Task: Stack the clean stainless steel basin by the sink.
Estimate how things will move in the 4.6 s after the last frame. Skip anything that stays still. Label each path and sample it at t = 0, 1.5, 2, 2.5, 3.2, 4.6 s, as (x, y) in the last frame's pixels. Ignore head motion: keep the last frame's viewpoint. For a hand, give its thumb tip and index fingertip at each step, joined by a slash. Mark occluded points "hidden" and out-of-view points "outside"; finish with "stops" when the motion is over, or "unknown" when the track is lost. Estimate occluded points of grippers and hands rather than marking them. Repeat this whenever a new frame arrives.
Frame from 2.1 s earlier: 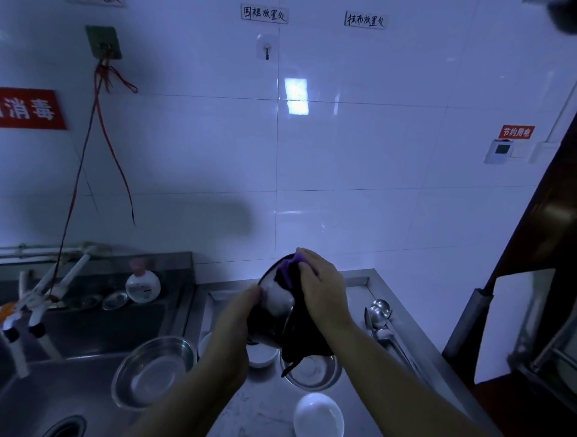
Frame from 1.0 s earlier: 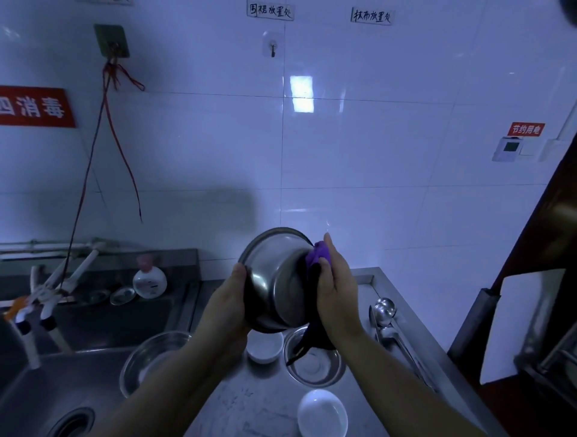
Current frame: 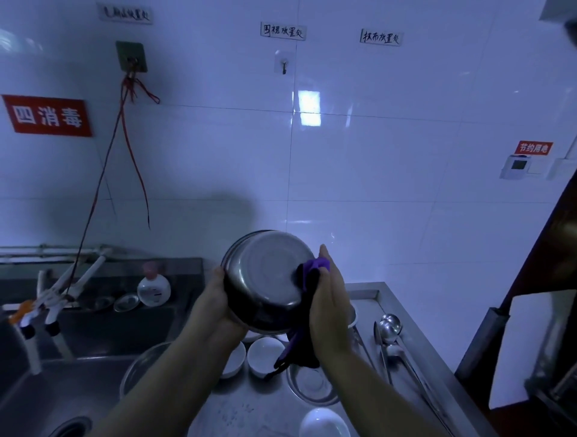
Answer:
deep stainless steel basin: (269, 280) (241, 332) (175, 341) (164, 375) (167, 379) (163, 376)
purple cloth: (307, 311) (275, 349) (247, 372) (239, 407) (238, 412) (370, 341)
left hand: (225, 262)/(256, 264) (201, 296)/(218, 307) (173, 338)/(178, 339) outside/(157, 419) (171, 404)/(164, 397) (327, 324)/(330, 327)
right hand: (317, 269)/(311, 246) (277, 295)/(267, 285) (252, 327)/(240, 326) (244, 365)/(234, 358) (242, 369)/(232, 367) (370, 316)/(364, 308)

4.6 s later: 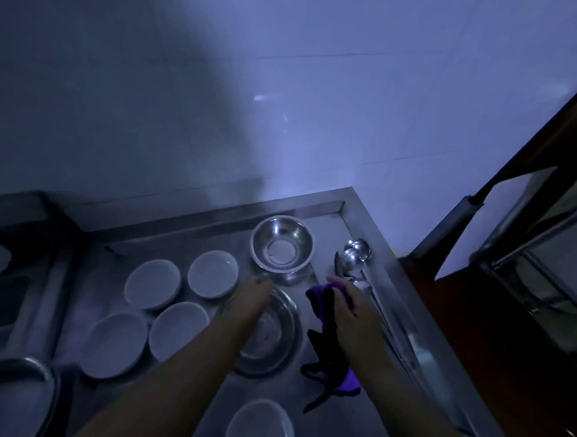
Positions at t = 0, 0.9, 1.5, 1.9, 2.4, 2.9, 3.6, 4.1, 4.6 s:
shallow stainless steel basin: (282, 244) (252, 268) (89, 436) outside outside outside outside outside outside
purple cloth: (329, 344) (329, 370) outside outside outside hidden outside outside outside
left hand: (268, 284)/(271, 291) (242, 302)/(242, 295) outside outside unknown
right hand: (332, 291)/(323, 285) (323, 319)/(313, 312) outside outside outside unknown

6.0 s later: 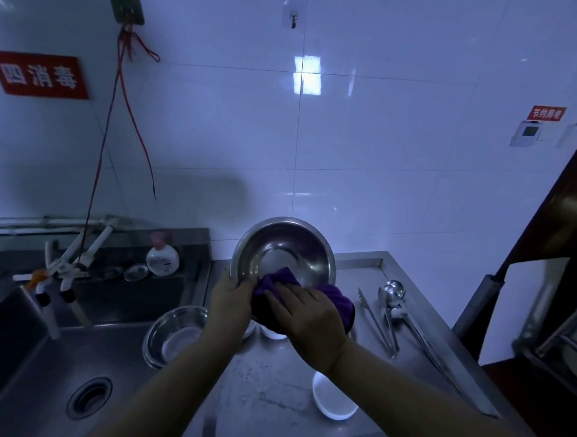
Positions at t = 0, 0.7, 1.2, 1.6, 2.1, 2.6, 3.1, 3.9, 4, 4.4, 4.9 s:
shallow stainless steel basin: (283, 270) (283, 279) (283, 298) (286, 285) (260, 299) (274, 302) (283, 314) (277, 284) (280, 284) (299, 293) (304, 264)
purple cloth: (302, 300) (305, 307) (318, 304) (314, 307) (325, 281) (287, 296) (307, 316) (288, 309) (293, 310) (316, 271) (326, 274)
left hand: (251, 280)/(258, 274) (254, 296)/(261, 291) (252, 296)/(255, 276) (264, 363)/(269, 325) (240, 299)/(250, 307) (244, 276)/(271, 290) (254, 279)/(264, 290) (235, 253)/(253, 263) (237, 251)/(253, 260) (278, 256)/(294, 262) (268, 254)/(293, 258)
right hand: (270, 304)/(268, 290) (274, 310)/(269, 298) (297, 312)/(296, 317) (293, 314)/(291, 313) (312, 283)/(319, 260) (261, 333)/(262, 291) (316, 273)/(305, 279) (267, 328)/(267, 302) (279, 327)/(280, 303) (305, 253)/(296, 241) (308, 296)/(308, 276)

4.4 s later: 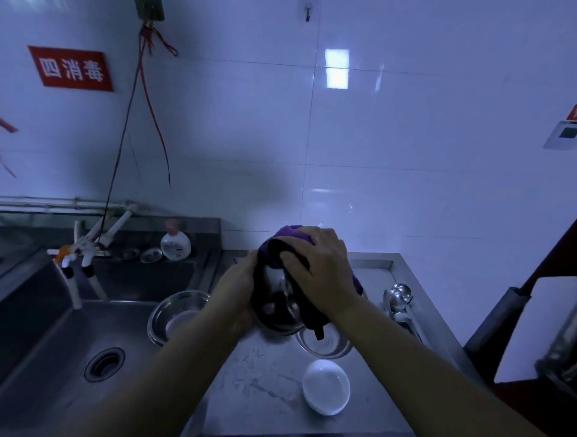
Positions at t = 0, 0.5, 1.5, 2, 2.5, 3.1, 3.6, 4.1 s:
shallow stainless steel basin: (281, 287) (288, 262) (265, 263) (280, 278) (269, 295) (198, 268) (187, 292) (179, 311)
purple cloth: (298, 266) (309, 270) (317, 272) (337, 289) (294, 271) (252, 297) (255, 328) (255, 340)
left hand: (263, 249)/(279, 256) (257, 246)/(282, 252) (236, 261)/(256, 255) (255, 251)/(272, 264) (250, 260)/(269, 278) (184, 253)/(184, 258) unknown
right hand: (286, 248)/(281, 236) (289, 290)/(291, 270) (309, 278)/(315, 269) (335, 262)/(326, 255) (277, 291)/(271, 272) (249, 281)/(243, 272) (254, 313)/(247, 305) (255, 324)/(248, 314)

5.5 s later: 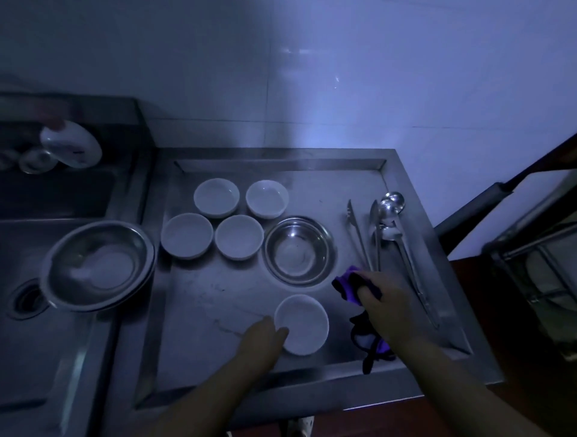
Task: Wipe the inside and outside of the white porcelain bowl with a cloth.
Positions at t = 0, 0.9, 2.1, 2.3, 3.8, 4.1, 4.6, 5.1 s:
white porcelain bowl: (301, 324) (264, 262) (238, 210) (246, 220) (269, 208) (286, 183) (276, 241) (279, 203)
purple cloth: (362, 314) (322, 289) (271, 240) (283, 243) (307, 238) (334, 259) (319, 255) (309, 262)
left hand: (285, 326)/(275, 327) (260, 295)/(240, 251) (196, 177)/(208, 155) (237, 183)/(239, 154) (258, 175)/(273, 106) (209, 175)/(231, 120) (256, 214)/(297, 153) (222, 178)/(237, 118)
right hand: (362, 288)/(352, 275) (312, 259)/(301, 236) (215, 269)/(200, 246) (240, 262)/(232, 245) (256, 255)/(248, 237) (232, 259)/(241, 206) (267, 275)/(239, 266) (243, 270)/(226, 230)

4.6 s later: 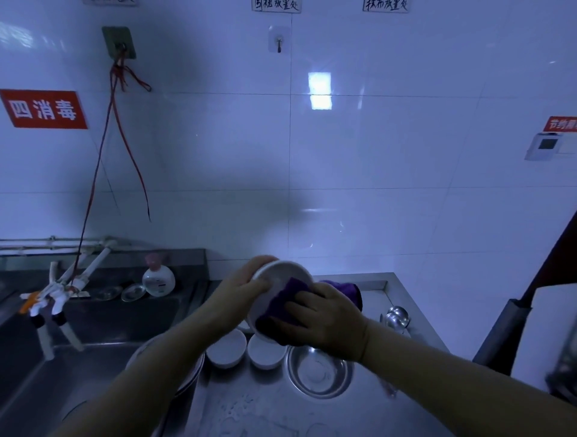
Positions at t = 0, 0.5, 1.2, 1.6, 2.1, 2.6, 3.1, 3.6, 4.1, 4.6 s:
white porcelain bowl: (280, 296) (282, 283) (279, 294) (269, 344) (280, 318) (280, 315) (292, 289) (306, 286) (292, 279) (288, 276)
purple cloth: (300, 306) (295, 309) (301, 317) (295, 331) (303, 337) (317, 341) (313, 291) (322, 296) (317, 291) (328, 274)
left hand: (272, 281)/(286, 263) (262, 272)/(267, 254) (265, 276)/(280, 267) (269, 318)/(290, 311) (276, 295)/(280, 289) (273, 331)/(276, 324) (282, 298)/(296, 290) (298, 298)/(310, 285) (276, 279)/(291, 268) (267, 271)/(282, 263)
right hand: (279, 318)/(267, 309) (268, 312)/(262, 295) (256, 330)/(251, 315) (285, 332)/(272, 333) (285, 345)/(287, 341) (296, 338)/(288, 316) (296, 296)/(304, 252) (315, 246)/(306, 246) (319, 259)/(313, 245) (318, 268)/(317, 255)

